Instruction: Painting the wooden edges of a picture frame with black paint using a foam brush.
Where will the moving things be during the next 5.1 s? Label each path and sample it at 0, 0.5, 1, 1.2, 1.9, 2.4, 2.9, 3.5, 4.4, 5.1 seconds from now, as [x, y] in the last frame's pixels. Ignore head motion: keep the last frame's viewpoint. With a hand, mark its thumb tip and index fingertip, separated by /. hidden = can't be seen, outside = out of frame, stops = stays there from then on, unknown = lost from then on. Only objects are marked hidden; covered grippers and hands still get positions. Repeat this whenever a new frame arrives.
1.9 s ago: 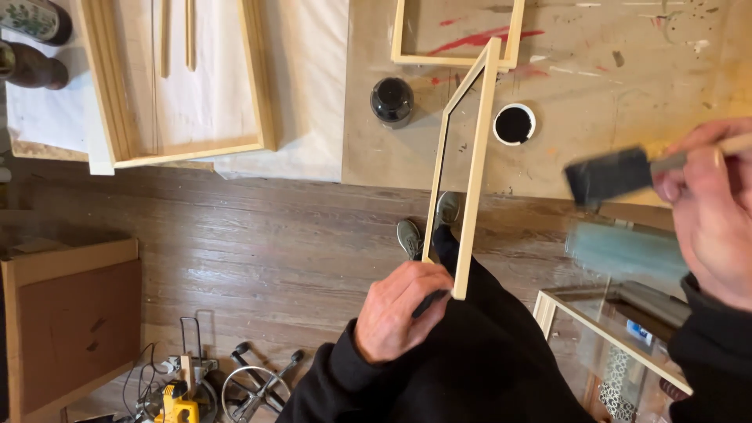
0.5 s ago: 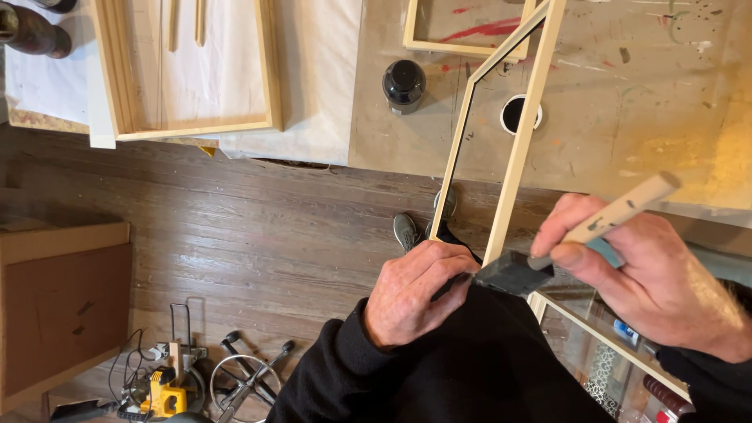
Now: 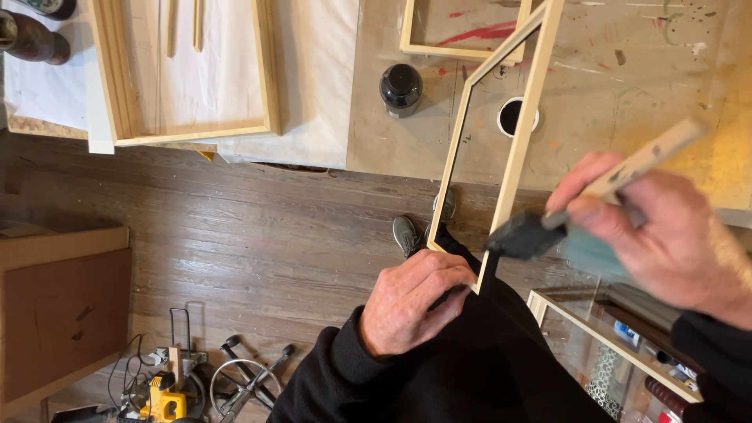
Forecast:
black foam brush with wooden handle: [576, 207] [619, 75] outside [672, 14] [646, 36] outside [623, 125] [576, 198] [613, 282] [714, 214]
thin wooden picture frame, partly painted black: [486, 157] [489, 171] [487, 175] [483, 171] [484, 171] [483, 173] [490, 166] [482, 162] [474, 149] [504, 165]
left hand: [462, 296]/[469, 275] [457, 309]/[464, 292] [452, 322]/[459, 303] [450, 318]/[456, 302] [451, 325]/[458, 306] [452, 325]/[458, 308] [459, 319]/[464, 301] [459, 309]/[460, 288] [476, 258]/[475, 236] [532, 128]/[534, 104]
right hand: [576, 212]/[560, 214] [644, 60]/[619, 62] outside outside/[685, 17] outside/[660, 21] outside [603, 140]/[612, 110] [556, 213]/[566, 184] [600, 310]/[615, 286] [722, 240]/[733, 220]

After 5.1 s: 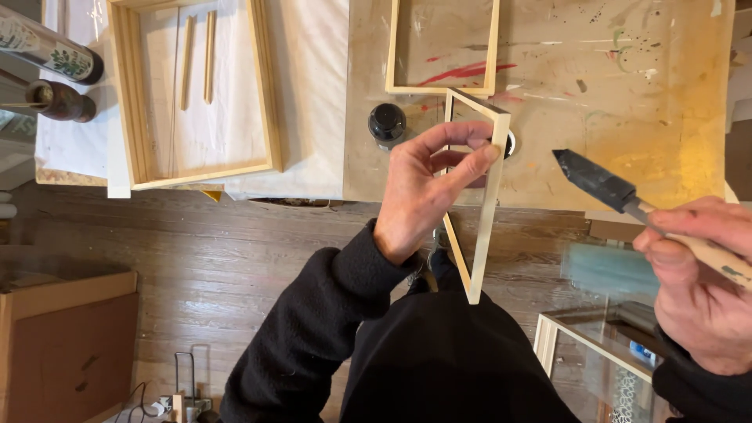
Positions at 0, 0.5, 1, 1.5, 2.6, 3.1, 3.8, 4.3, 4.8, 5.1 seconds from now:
black foam brush with wooden handle: [649, 214] [565, 243] [590, 158] [611, 89] [620, 84] [598, 103] [552, 216] [532, 253] [537, 281] [518, 272]
thin wooden picture frame, partly painted black: [470, 186] [463, 178] [463, 196] [453, 200] [451, 202] [454, 203] [448, 196] [455, 197] [452, 192] [448, 187]
left hand: [488, 152]/[489, 133] [465, 130]/[482, 118] [446, 137]/[489, 143] [428, 135]/[479, 145] [428, 137]/[480, 146] [433, 137]/[485, 151] [428, 125]/[481, 138] [435, 127]/[487, 136] [436, 122]/[484, 130] [433, 113]/[480, 118]
right hand: [657, 236]/[666, 218] [552, 254]/[547, 234] [582, 168]/[576, 148] [614, 106]/[615, 99] [631, 111]/[627, 105] [591, 101]/[598, 102] [539, 249]/[534, 215] [539, 285]/[518, 246] [556, 299]/[527, 270] [529, 303]/[505, 277]

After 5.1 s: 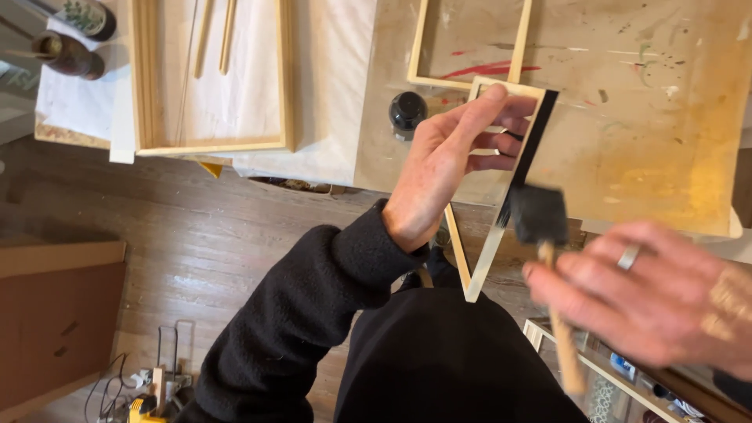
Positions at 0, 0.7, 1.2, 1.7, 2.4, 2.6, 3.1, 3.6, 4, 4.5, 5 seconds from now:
black foam brush with wooden handle: [550, 268] [580, 288] [591, 285] [642, 259] [631, 240] [600, 232] [551, 277] [539, 293] [532, 309] [529, 326] [534, 337]
thin wooden picture frame, partly painted black: [490, 174] [494, 168] [490, 170] [493, 157] [501, 146] [505, 141] [503, 137] [503, 125] stops
left hand: [490, 94]/[531, 107] [511, 104]/[536, 105] [509, 102]/[532, 107] [513, 96]/[532, 99] [520, 77]/[540, 71] [528, 72]/[549, 62] [527, 69]/[547, 55] [527, 60]/[545, 37] [527, 54]/[548, 27] stops
right hand: [557, 301]/[537, 272] [572, 319]/[557, 280] [581, 311]/[570, 278] [618, 281]/[630, 266] [698, 277]/[667, 275] [584, 252]/[591, 212] [558, 295]/[549, 266] [559, 313]/[536, 275] [555, 325]/[531, 292] [540, 345]/[526, 314] [546, 354]/[532, 323]

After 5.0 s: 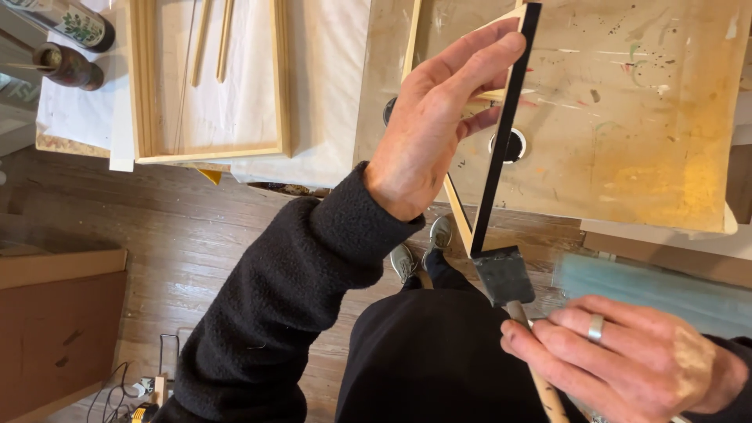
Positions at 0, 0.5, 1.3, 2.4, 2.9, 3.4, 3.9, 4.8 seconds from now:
black foam brush with wooden handle: [523, 331] [534, 329] [564, 293] [645, 8] [665, 77] [564, 104] [568, 99] [634, 76]
thin wooden picture frame, partly painted black: [484, 123] [482, 121] [480, 126] [478, 167] [475, 169] [507, 177] [488, 180] [617, 177]
left hand: [501, 52]/[523, 27] [495, 48]/[519, 23] [483, 54]/[509, 24] [460, 85]/[513, 77] [494, 80]/[535, 71] [540, 63]/[582, 74] [541, 69]/[588, 77] [514, 236]/[551, 221]
right hand: [535, 348]/[520, 317] [529, 348]/[519, 323] [543, 315]/[537, 283] [644, 65]/[646, 56] [642, 91]/[659, 62] [497, 137]/[569, 90] [506, 130]/[580, 82] [631, 120]/[643, 69]

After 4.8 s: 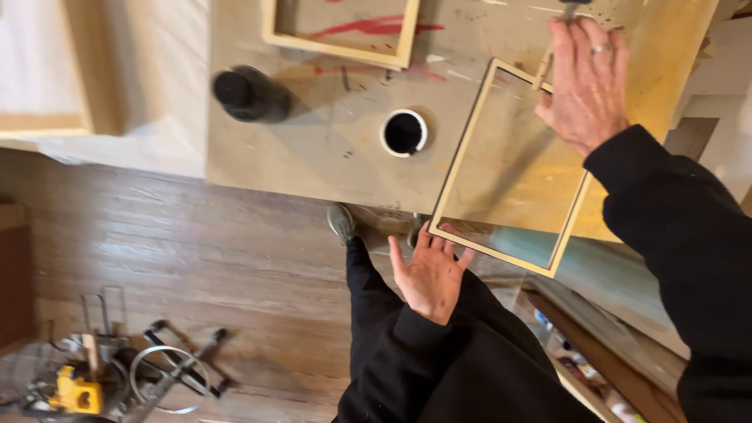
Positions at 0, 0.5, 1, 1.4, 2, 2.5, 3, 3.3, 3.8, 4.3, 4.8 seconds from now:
black foam brush with wooden handle: [557, 35] [572, 47] [505, 104] [430, 106] [446, 111] [445, 116] [456, 136] [546, 158] [618, 226] [615, 236] [611, 238]
thin wooden picture frame, partly painted black: [526, 165] [520, 157] [526, 146] stops
left hand: [390, 238]/[431, 224] [403, 257]/[441, 234] [399, 251]/[427, 235] [394, 216]/[359, 191] [393, 159]/[363, 91] [396, 156]/[365, 86] [397, 153]/[366, 85] [376, 171]/[355, 129] [393, 181]/[386, 161] [389, 181]/[384, 162] [387, 179]/[384, 161]
right hand: [550, 95]/[566, 28] [535, 119]/[569, 45] [500, 103]/[502, 98] [421, 110]/[427, 104] [439, 110]/[446, 109] [439, 114]/[445, 115] [450, 132]/[456, 132] [543, 149]/[542, 149] [613, 228]/[609, 225] [604, 236]/[603, 234] [599, 235]/[600, 232]

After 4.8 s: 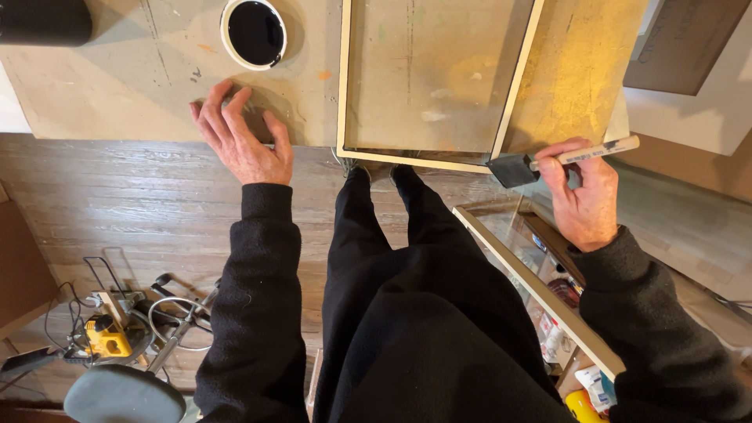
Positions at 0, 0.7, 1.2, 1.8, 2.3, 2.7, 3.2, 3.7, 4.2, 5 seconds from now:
black foam brush with wooden handle: [557, 161] [561, 159] [560, 154] [557, 150] [566, 121] [564, 120] outside outside outside outside
right hand: [541, 158]/[543, 154] [550, 155]/[551, 151] [551, 149]/[551, 144] [545, 146]/[546, 146] [556, 122]/[556, 121] [551, 121]/[554, 118] outside outside outside outside

